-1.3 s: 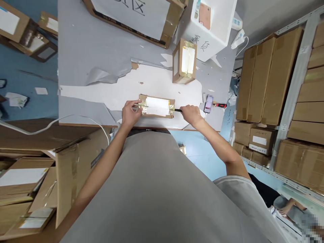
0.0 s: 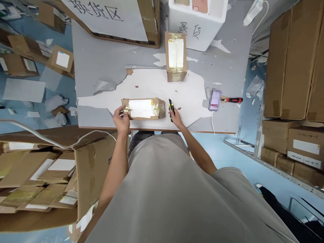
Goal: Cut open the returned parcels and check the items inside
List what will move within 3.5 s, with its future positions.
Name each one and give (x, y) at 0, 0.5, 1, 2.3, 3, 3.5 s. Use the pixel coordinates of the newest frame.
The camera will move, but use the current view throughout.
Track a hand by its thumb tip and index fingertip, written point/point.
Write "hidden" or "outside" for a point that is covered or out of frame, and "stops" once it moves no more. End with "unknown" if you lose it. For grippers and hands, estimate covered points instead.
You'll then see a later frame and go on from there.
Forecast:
small taped cardboard parcel: (144, 109) (163, 107) (166, 110) (169, 111) (168, 110) (156, 112)
black and yellow utility knife: (172, 109) (178, 102) (178, 107) (162, 125) (162, 126) (181, 114)
left hand: (126, 112)/(125, 106) (152, 117)/(149, 113) (154, 109)/(153, 107) (155, 110)/(154, 107) (154, 109)/(154, 107) (144, 106)/(144, 105)
right hand: (170, 110)/(168, 109) (178, 106)/(176, 102) (179, 112)/(178, 103) (167, 132)/(166, 124) (168, 134)/(166, 127) (181, 119)/(179, 110)

